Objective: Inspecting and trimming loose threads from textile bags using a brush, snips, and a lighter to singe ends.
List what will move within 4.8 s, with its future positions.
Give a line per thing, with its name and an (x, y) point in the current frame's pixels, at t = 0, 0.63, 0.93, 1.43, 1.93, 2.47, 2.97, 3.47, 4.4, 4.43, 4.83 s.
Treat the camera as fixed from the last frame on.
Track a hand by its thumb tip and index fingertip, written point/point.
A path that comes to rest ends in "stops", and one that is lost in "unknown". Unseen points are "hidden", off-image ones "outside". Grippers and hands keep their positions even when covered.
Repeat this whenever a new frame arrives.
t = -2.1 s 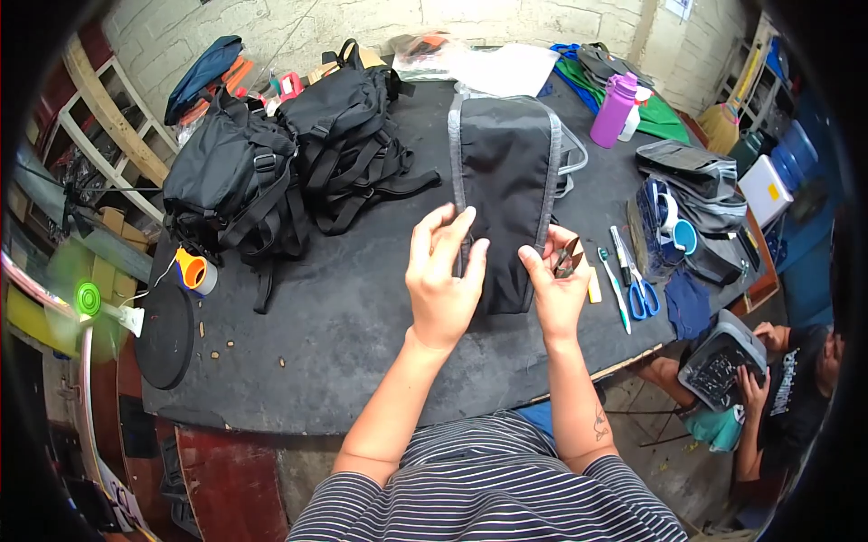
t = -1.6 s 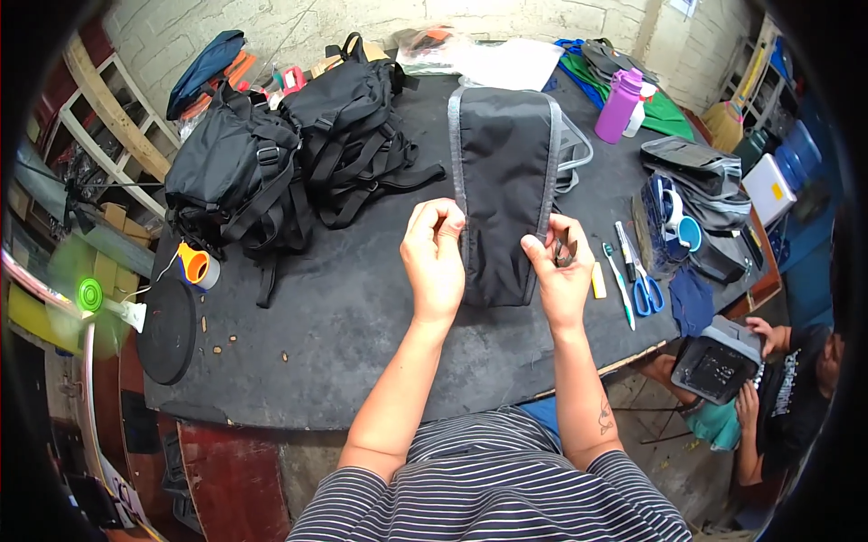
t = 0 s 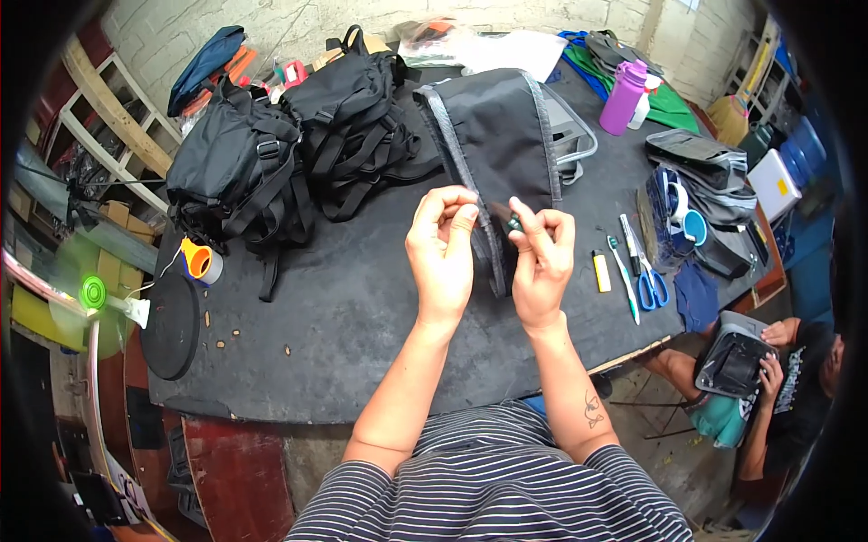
gray and black zippered pouch: (498, 171) (501, 169) (502, 169) (508, 172) (510, 183) (507, 186) (510, 186) (510, 179) stops
green-handled thread snips: (510, 221) (519, 245) (518, 242) (531, 243) (568, 298) stops
yellow lighter: (601, 271) (601, 271) (601, 271) (601, 271) (598, 263) (600, 255) (526, 276) (507, 275) (499, 277) (500, 276) (512, 275)
left hand: (469, 202)/(472, 196) (491, 213)/(484, 178) (491, 215)/(489, 182) (498, 218)/(492, 182) (465, 202)/(485, 187) (451, 218)/(486, 192) (430, 257)/(473, 208) (429, 259)/(477, 212) (427, 266)/(473, 222) (428, 266)/(472, 221) (431, 256)/(474, 218)
right hand: (517, 236)/(514, 201) (510, 256)/(518, 227) (508, 252)/(517, 223) (528, 248)/(533, 226) (578, 279)/(594, 267) (586, 259)/(598, 233) (495, 261)/(519, 261) (493, 266)/(511, 253) (491, 272)/(504, 262) (491, 272)/(504, 262) (492, 268)/(510, 257)

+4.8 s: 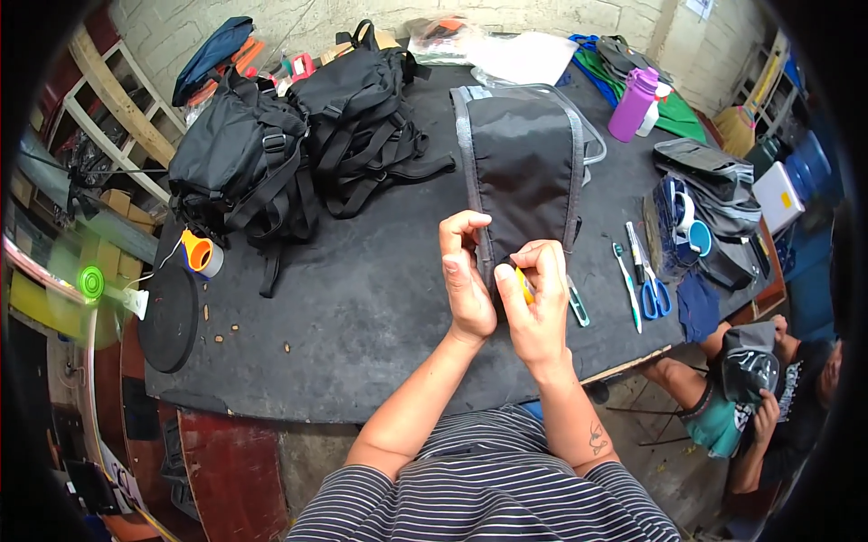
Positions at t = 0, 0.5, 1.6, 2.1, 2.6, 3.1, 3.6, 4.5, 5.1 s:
gray and black zippered pouch: (519, 180) (519, 182) (520, 180) (522, 181) (534, 201) (491, 205) (485, 223) (507, 190) (500, 181)
yellow lighter: (522, 283) (513, 285) (609, 261) (596, 257) (611, 265) (598, 284) (581, 302) (577, 286) (614, 296)
left hand: (441, 260)/(484, 223) (443, 261)/(485, 225) (542, 251)/(494, 190) (551, 259)/(506, 196) (537, 281)/(501, 223) (455, 284)/(460, 263) (455, 252)/(424, 217) (453, 159)/(449, 133) (462, 162)/(440, 119)
right hand: (500, 274)/(519, 263) (500, 278)/(517, 267) (599, 243)/(612, 238) (586, 242)/(605, 240) (583, 250)/(590, 240) (572, 273)/(567, 252) (539, 296)/(548, 277) (537, 280)/(552, 267) (567, 309)/(584, 287)

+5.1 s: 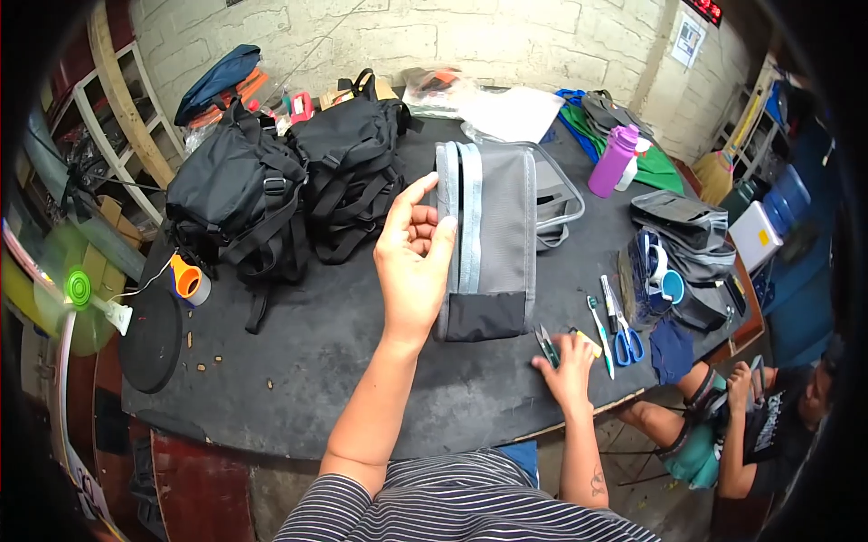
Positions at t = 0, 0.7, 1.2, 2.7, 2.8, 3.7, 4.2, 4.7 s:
gray and black zippered pouch: (487, 241) (494, 252) (480, 257) (483, 252) stops
green-handled thread snips: (547, 347) (550, 211) (527, 213) (506, 198) (505, 199) (487, 217) (465, 238) (482, 225)
left hand: (453, 222)/(437, 181) (464, 232)/(447, 194) (430, 206)/(434, 218) (285, 242)/(293, 245) (286, 228)/(276, 227) (421, 208)/(427, 212) (422, 213)/(433, 226) (421, 214)/(416, 203)
right hand: (544, 357)/(560, 337) (508, 214)/(543, 180) (512, 224)/(545, 167) (509, 214)/(510, 165) (503, 214)/(508, 165) (485, 230)/(495, 182) (475, 250)/(470, 214) (489, 239)/(489, 203)

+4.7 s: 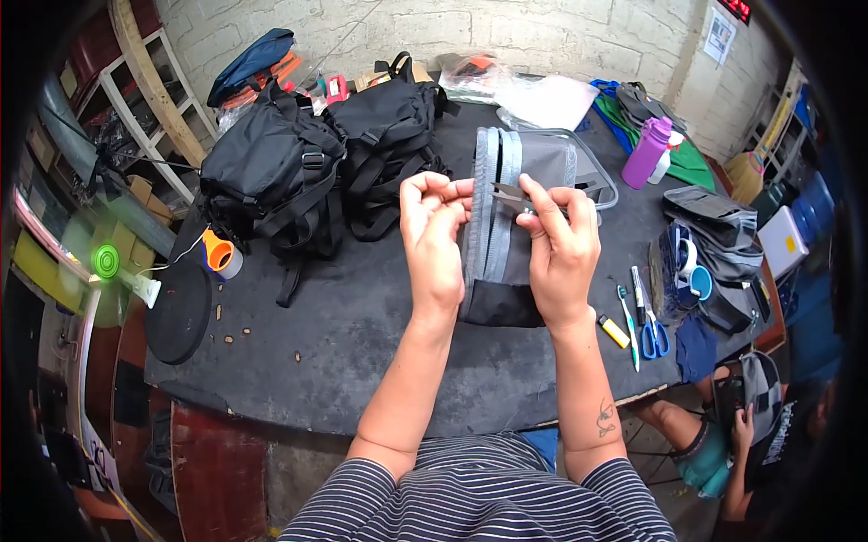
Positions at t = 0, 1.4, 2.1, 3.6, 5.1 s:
gray and black zippered pouch: (511, 228) (515, 232) (511, 232) (513, 228) (468, 290)
green-handled thread snips: (517, 201) (526, 202) (509, 210) (516, 198) (588, 330)
left hand: (456, 191)/(451, 180) (471, 206)/(471, 196) (451, 188)/(456, 193) (480, 208)/(474, 193) (535, 316)/(535, 313)
right hand: (522, 218)/(522, 182) (527, 219)/(534, 178) (519, 226)/(519, 189) (524, 216)/(525, 186) (582, 332)/(588, 322)

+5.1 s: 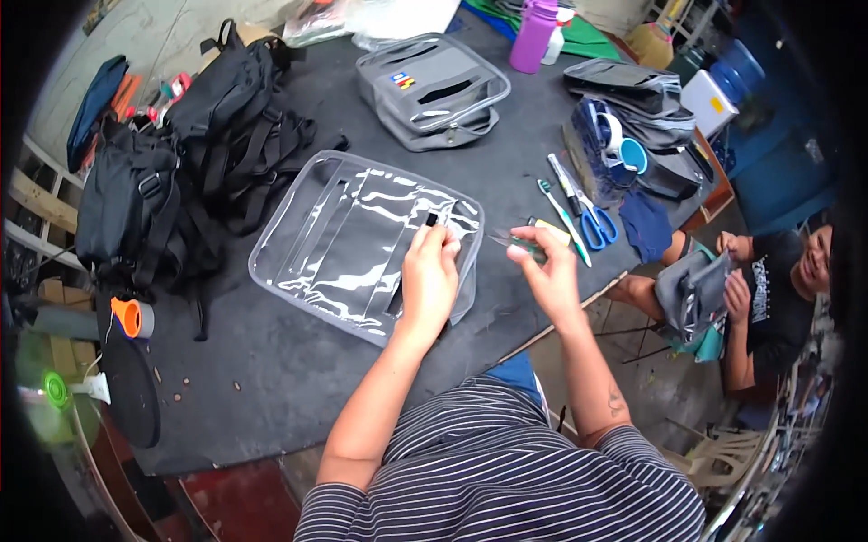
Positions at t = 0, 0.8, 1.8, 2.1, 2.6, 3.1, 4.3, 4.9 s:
gray and black zippered pouch: (366, 247) (367, 250) (468, 166) (428, 197) (412, 172) (419, 195) (380, 186) (387, 182)
green-handled thread snips: (519, 244) (479, 244) (558, 187) (541, 217) (529, 223) (561, 194) (521, 193) (501, 176)
left hand: (452, 247)/(451, 245) (457, 246)/(455, 247) (466, 298)/(436, 261) (419, 255)/(386, 225) (395, 243)/(373, 210) (317, 243)/(341, 184) (394, 211)/(365, 160) (438, 193)/(419, 157)
right hand: (513, 249)/(516, 235) (501, 246)/(500, 239) (532, 197)/(526, 164) (482, 259)/(493, 195) (464, 240)/(475, 180) (543, 204)/(508, 188) (461, 192)/(482, 156) (479, 150)/(479, 158)

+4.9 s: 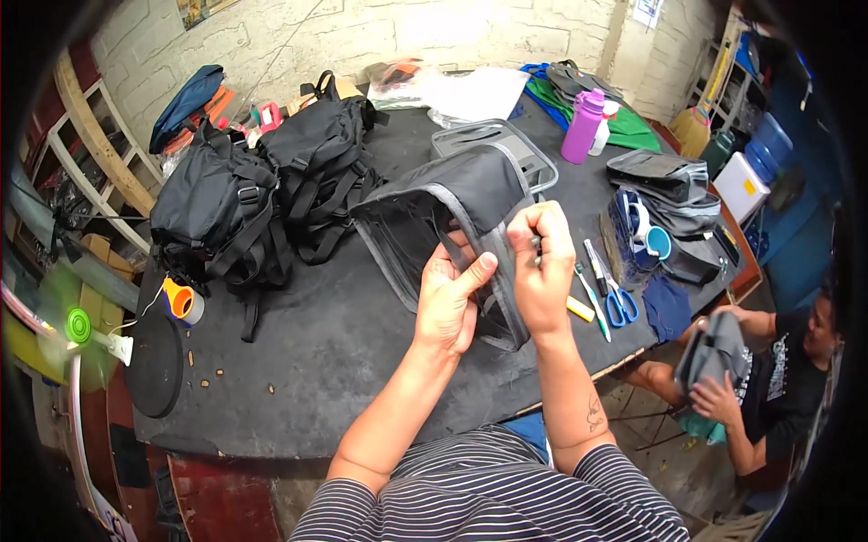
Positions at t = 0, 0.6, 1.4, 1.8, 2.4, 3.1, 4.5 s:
gray and black zippered pouch: (454, 241) (455, 239) (455, 242) (452, 240) (454, 244) (455, 244) (418, 230)
green-handled thread snips: (537, 248) (567, 249) (605, 250) (550, 262) (560, 233) (558, 255) (538, 311)
yellow lighter: (580, 309) (580, 309) (580, 309) hidden hidden hidden (567, 282)
left hand: (490, 255)/(480, 227) (510, 259)/(498, 233) (504, 254)/(493, 230) (489, 243)/(482, 224) (491, 249)/(481, 230) (497, 251)/(489, 230) (479, 267)/(478, 245)
right hand: (524, 227)/(522, 233) (526, 239)/(532, 240) (569, 237)/(574, 228) (542, 270)/(549, 241) (548, 245)/(559, 218) (542, 263)/(557, 233) (561, 288)/(567, 283)

